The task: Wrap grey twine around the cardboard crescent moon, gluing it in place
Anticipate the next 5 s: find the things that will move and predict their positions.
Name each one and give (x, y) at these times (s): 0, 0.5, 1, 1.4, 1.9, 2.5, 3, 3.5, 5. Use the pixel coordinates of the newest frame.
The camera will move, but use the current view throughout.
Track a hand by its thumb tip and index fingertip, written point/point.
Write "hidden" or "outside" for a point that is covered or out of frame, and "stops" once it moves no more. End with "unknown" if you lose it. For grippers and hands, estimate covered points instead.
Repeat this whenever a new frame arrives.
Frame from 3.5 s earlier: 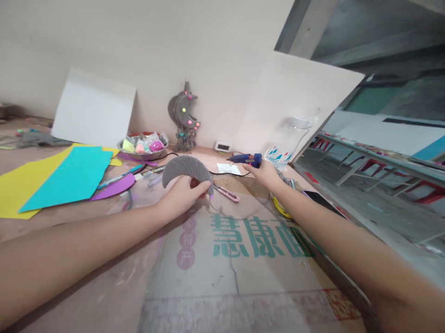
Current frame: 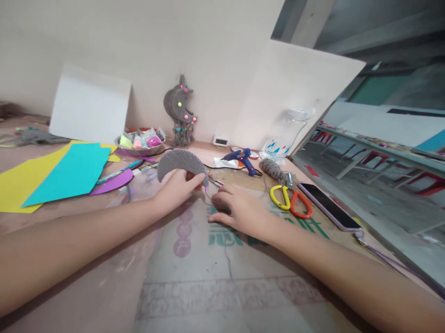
left hand: (206, 176)/(199, 191) (211, 185)/(201, 200) (211, 183)/(206, 202) (211, 181)/(205, 200) (209, 179)/(198, 198) (210, 181)/(198, 199) (211, 183)/(200, 199) stops
right hand: (210, 214)/(214, 203) (211, 203)/(208, 205) (220, 191)/(214, 192) (224, 185)/(222, 190) (214, 200)/(215, 189) (215, 200)/(214, 201) (217, 193)/(215, 195) (217, 194)/(216, 197) (214, 196)/(213, 198)

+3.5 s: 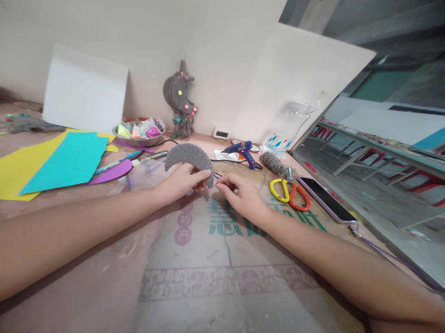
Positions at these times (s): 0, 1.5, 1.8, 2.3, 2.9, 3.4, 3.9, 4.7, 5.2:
twine-wrapped cardboard crescent moon: (190, 154) (191, 154) (192, 154) (192, 155) (202, 156) (204, 153) (204, 152) (196, 153) (196, 153)
left hand: (213, 171)/(203, 189) (214, 172)/(205, 189) (214, 173)/(204, 190) (214, 173)/(204, 190) (219, 183)/(207, 192) (218, 191)/(212, 196) (216, 180)/(209, 193) (214, 173)/(204, 186) (213, 173)/(203, 186)

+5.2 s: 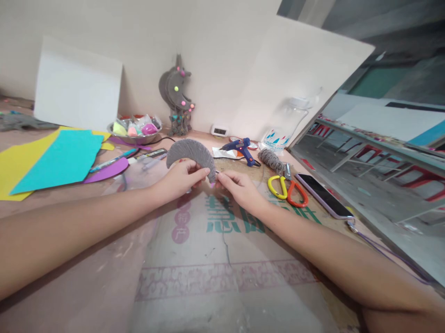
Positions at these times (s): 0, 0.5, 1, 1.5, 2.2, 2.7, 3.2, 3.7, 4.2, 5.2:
small metal thread snips: (218, 173) (218, 173) (218, 173) (218, 173) (218, 173) (230, 161) (225, 186) stops
left hand: (211, 170)/(201, 184) (211, 173)/(201, 185) (211, 173)/(201, 185) (213, 176)/(200, 188) (212, 176)/(200, 189) (213, 177)/(200, 190) (214, 180)/(200, 193) stops
right hand: (217, 176)/(217, 189) (214, 183)/(214, 188) (218, 175)/(217, 183) (218, 178)/(216, 186) (223, 175)/(219, 169) (238, 165)/(230, 162) (229, 190)/(224, 184) stops

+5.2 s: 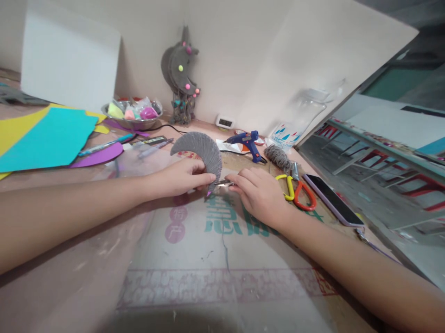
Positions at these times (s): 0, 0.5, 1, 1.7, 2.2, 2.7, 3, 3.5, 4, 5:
small metal thread snips: (227, 183) (227, 182) (226, 183) (226, 183) (226, 184) (226, 182) (226, 184) (225, 184) (226, 183) (235, 175)
right hand: (231, 187)/(228, 179) (234, 185)/(229, 177) (231, 186)/(227, 178) (231, 186)/(226, 178) (231, 187)/(226, 179) (232, 186)/(226, 178) (230, 188)/(225, 179) (229, 188)/(225, 180) (231, 186)/(226, 178) (239, 182)/(232, 173)

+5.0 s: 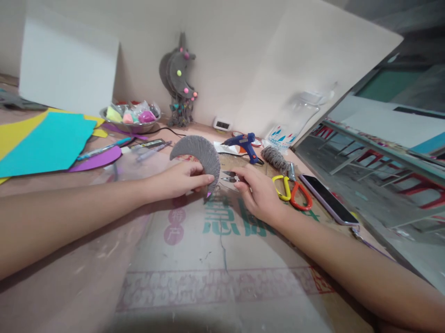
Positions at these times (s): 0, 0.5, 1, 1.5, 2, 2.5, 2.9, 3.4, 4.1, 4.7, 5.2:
small metal thread snips: (232, 177) (230, 186) (233, 189) (236, 175) (225, 184) (225, 184) (225, 185) (226, 184) (223, 185) stops
right hand: (235, 183)/(230, 175) (215, 188)/(216, 192) (216, 187)/(219, 197) (234, 184)/(227, 172) (230, 188)/(223, 178) stops

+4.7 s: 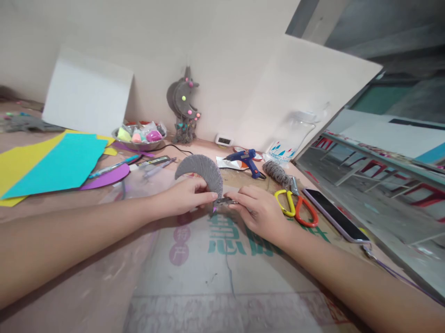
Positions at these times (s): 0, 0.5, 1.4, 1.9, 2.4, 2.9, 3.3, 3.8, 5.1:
small metal thread snips: (225, 202) (225, 201) (239, 209) (259, 189) (247, 194) (238, 203) (239, 204) (238, 204) (244, 184)
right hand: (233, 204)/(226, 196) (233, 204)/(226, 198) (221, 207)/(219, 205) (242, 183)/(243, 192) (244, 200)/(239, 200) (222, 201)/(222, 204) (223, 202)/(223, 211) (222, 203)/(223, 210) (238, 192)/(236, 193)

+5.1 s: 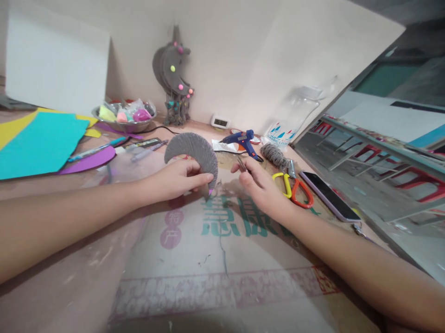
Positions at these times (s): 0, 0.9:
small metal thread snips: (241, 165) (223, 184)
right hand: (234, 173)/(232, 175) (227, 189)/(222, 180)

